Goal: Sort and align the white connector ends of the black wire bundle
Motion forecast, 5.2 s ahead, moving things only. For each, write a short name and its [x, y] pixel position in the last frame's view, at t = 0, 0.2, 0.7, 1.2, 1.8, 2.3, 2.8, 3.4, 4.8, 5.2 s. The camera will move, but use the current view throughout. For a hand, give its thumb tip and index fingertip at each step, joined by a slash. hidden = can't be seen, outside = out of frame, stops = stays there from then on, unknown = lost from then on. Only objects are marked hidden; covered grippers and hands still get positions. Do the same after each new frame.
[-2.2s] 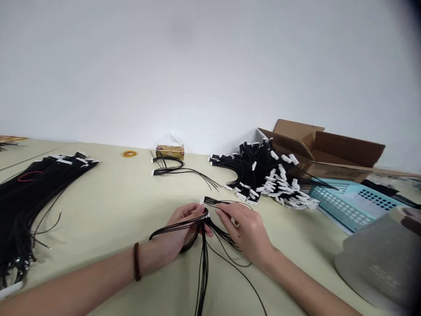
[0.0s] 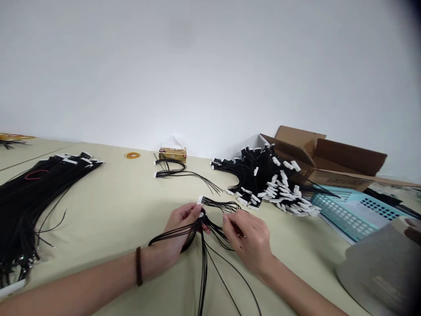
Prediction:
black wire bundle with white connectors: [202, 221] [203, 222] [205, 228] [205, 228] [205, 227] [206, 230] [206, 229] [207, 230] stops
left hand: [204, 206]/[204, 217] [206, 205]/[205, 218] [211, 208]/[215, 220] [209, 207]/[212, 223] [212, 209]/[212, 222] [216, 213]/[212, 226] [216, 214]/[212, 224] [216, 213]/[213, 227] [217, 214]/[213, 228] [218, 216]/[213, 229]
right hand: [227, 216]/[227, 229] [225, 217]/[220, 225] [220, 218]/[207, 207] [216, 218]/[212, 221] [218, 217]/[213, 225] [218, 218]/[216, 228] [219, 218]/[220, 231] [218, 221]/[220, 236] [221, 220]/[223, 237] [221, 223]/[223, 238]

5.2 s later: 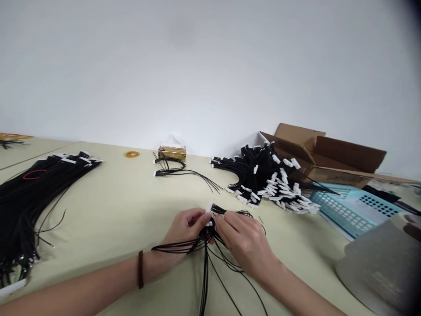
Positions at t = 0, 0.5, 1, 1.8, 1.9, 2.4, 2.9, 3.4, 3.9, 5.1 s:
black wire bundle with white connectors: [207, 230] [208, 231] [207, 230] [207, 232] [207, 233] [206, 231] [208, 235] [200, 215] stops
left hand: [218, 213]/[212, 227] [218, 216]/[213, 228] [215, 214]/[212, 226] [216, 215]/[213, 227] [217, 216]/[213, 230] [213, 213]/[213, 226] [216, 217]/[214, 231] [204, 202]/[199, 208] [204, 203]/[199, 207] [205, 202]/[202, 212]
right hand: [220, 220]/[222, 235] [223, 218]/[216, 222] [219, 219]/[218, 224] [220, 218]/[215, 224] [219, 217]/[216, 223] [219, 217]/[216, 218] [220, 217]/[216, 219] [211, 226]/[201, 224] [208, 224]/[202, 227] [270, 180]/[266, 172]

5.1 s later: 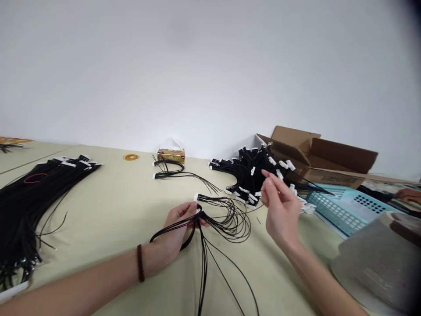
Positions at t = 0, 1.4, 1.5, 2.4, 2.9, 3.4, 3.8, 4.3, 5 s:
black wire bundle with white connectors: [199, 217] [200, 217] [200, 217] [201, 219] [202, 231] [203, 222] [203, 225] [204, 222] [204, 220]
left hand: [204, 203]/[201, 213] [201, 202]/[202, 213] [201, 202]/[202, 213] [203, 203]/[201, 216] [207, 215]/[204, 223] unknown
right hand: [267, 182]/[263, 174] [228, 212]/[221, 214] [230, 211]/[221, 213] [224, 213]/[219, 216] [214, 217]/[214, 226] [216, 213]/[215, 220] [215, 214]/[216, 222] [215, 211]/[215, 220] [217, 215]/[216, 221]

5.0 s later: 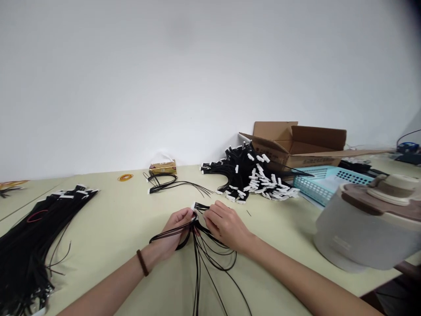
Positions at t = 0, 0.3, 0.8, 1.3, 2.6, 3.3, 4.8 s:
black wire bundle with white connectors: [195, 224] [196, 224] [198, 228] [199, 229] stops

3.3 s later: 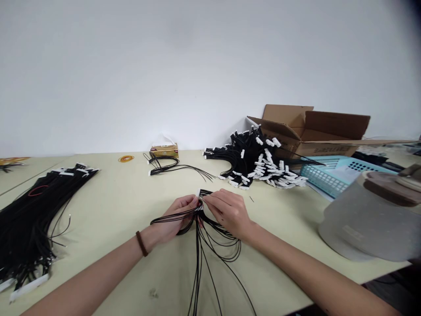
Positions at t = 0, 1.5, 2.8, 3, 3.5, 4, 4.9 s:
black wire bundle with white connectors: [199, 213] [198, 213] [194, 208] stops
left hand: [201, 198]/[199, 208] [202, 198]/[199, 210] [196, 193]/[195, 205] [193, 190]/[188, 204] stops
right hand: [209, 201]/[203, 204] [208, 202]/[208, 209] [210, 200]/[203, 196] [200, 219]/[193, 217] [198, 216]/[197, 220] [199, 217]/[193, 216] [198, 212]/[197, 216]

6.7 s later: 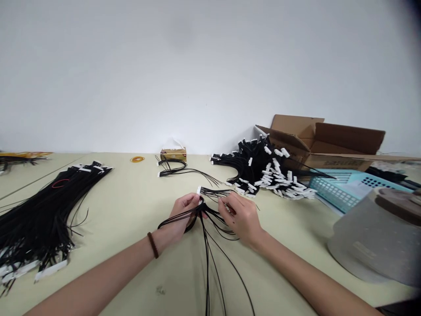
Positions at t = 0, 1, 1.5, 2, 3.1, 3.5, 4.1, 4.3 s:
black wire bundle with white connectors: [202, 208] [203, 209] [204, 213] [204, 212] [207, 216] [204, 211] [197, 202] [198, 202]
left hand: [202, 194]/[200, 207] [203, 193]/[201, 208] [208, 197]/[207, 209] [208, 197]/[207, 209] [212, 202]/[209, 213] [208, 196]/[208, 209] [199, 192]/[195, 198] [200, 193]/[195, 198]
right hand: [221, 200]/[222, 210] [218, 204]/[216, 211] [214, 202]/[212, 201] [216, 200]/[217, 204] [216, 201]/[216, 208] [215, 201]/[211, 196] [206, 212]/[200, 214] [205, 212]/[198, 213]

